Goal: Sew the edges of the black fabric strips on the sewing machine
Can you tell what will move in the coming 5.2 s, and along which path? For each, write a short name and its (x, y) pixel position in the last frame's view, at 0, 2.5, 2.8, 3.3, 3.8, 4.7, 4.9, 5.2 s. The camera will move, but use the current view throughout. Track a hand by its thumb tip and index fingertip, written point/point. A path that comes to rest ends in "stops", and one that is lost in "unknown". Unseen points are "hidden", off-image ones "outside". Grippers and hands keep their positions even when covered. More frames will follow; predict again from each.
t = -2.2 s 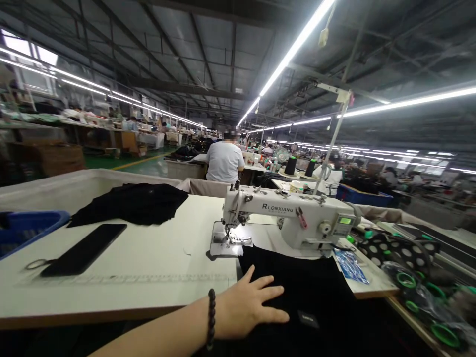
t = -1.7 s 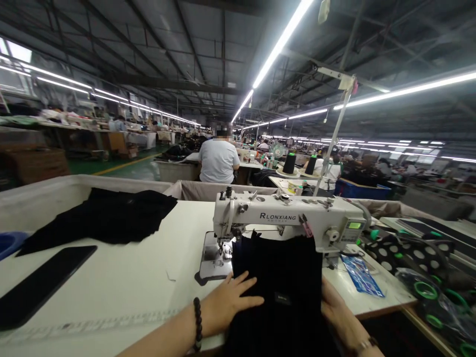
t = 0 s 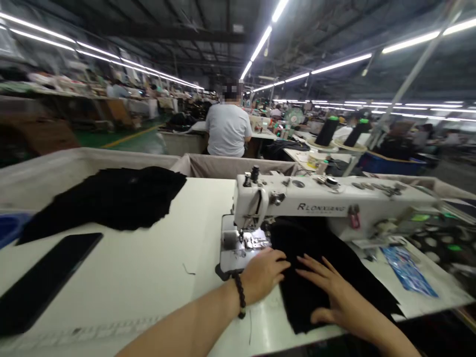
stack of black fabric pieces: (324, 268) (333, 270) stops
black fabric piece: hidden outside hidden outside outside (248, 328) (244, 326) (231, 348)

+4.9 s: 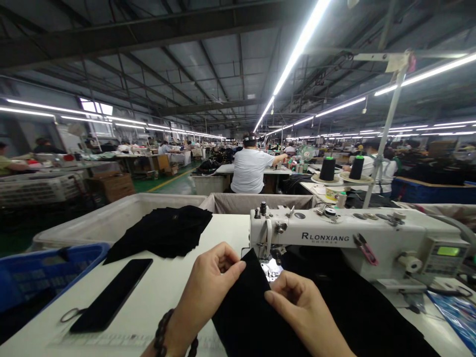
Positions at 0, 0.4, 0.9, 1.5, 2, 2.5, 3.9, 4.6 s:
black fabric piece: (251, 315) (242, 322) (206, 335) (239, 330) (241, 331) (241, 327) (241, 338) (243, 343)
left hand: (243, 263)/(238, 269) (237, 263)/(234, 267) (225, 282)/(226, 287) (256, 273)/(259, 279) (257, 272)/(260, 277) (257, 272)/(259, 275) outside outside
right hand: (264, 292)/(277, 303) (262, 295)/(264, 297) outside/(219, 345) (264, 296)/(265, 306) (264, 293)/(265, 304) (265, 295)/(263, 301) outside outside

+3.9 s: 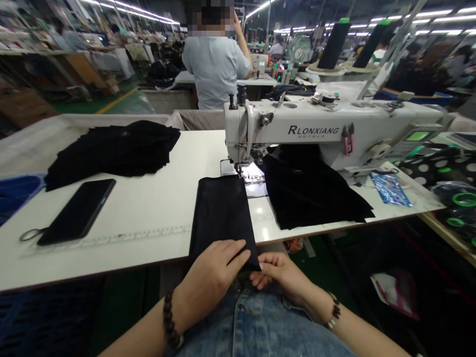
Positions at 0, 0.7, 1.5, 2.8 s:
black fabric piece: (222, 220) (224, 223) (223, 223) (217, 170)
left hand: (237, 261)/(248, 255) (248, 274)/(251, 272) (244, 271)/(251, 267) (236, 197)/(237, 200)
right hand: (255, 266)/(253, 272) (254, 274)/(260, 284) (263, 270)/(269, 286) (246, 196)/(247, 200)

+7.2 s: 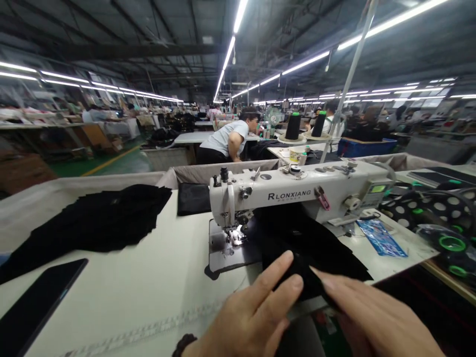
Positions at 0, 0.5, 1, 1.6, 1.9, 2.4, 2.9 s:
black fabric piece: (299, 273) (283, 312) outside (224, 355) (226, 335) (221, 318) (214, 314)
left hand: (269, 312)/(292, 279) (239, 326)/(267, 336) (181, 331)/(168, 341) unknown

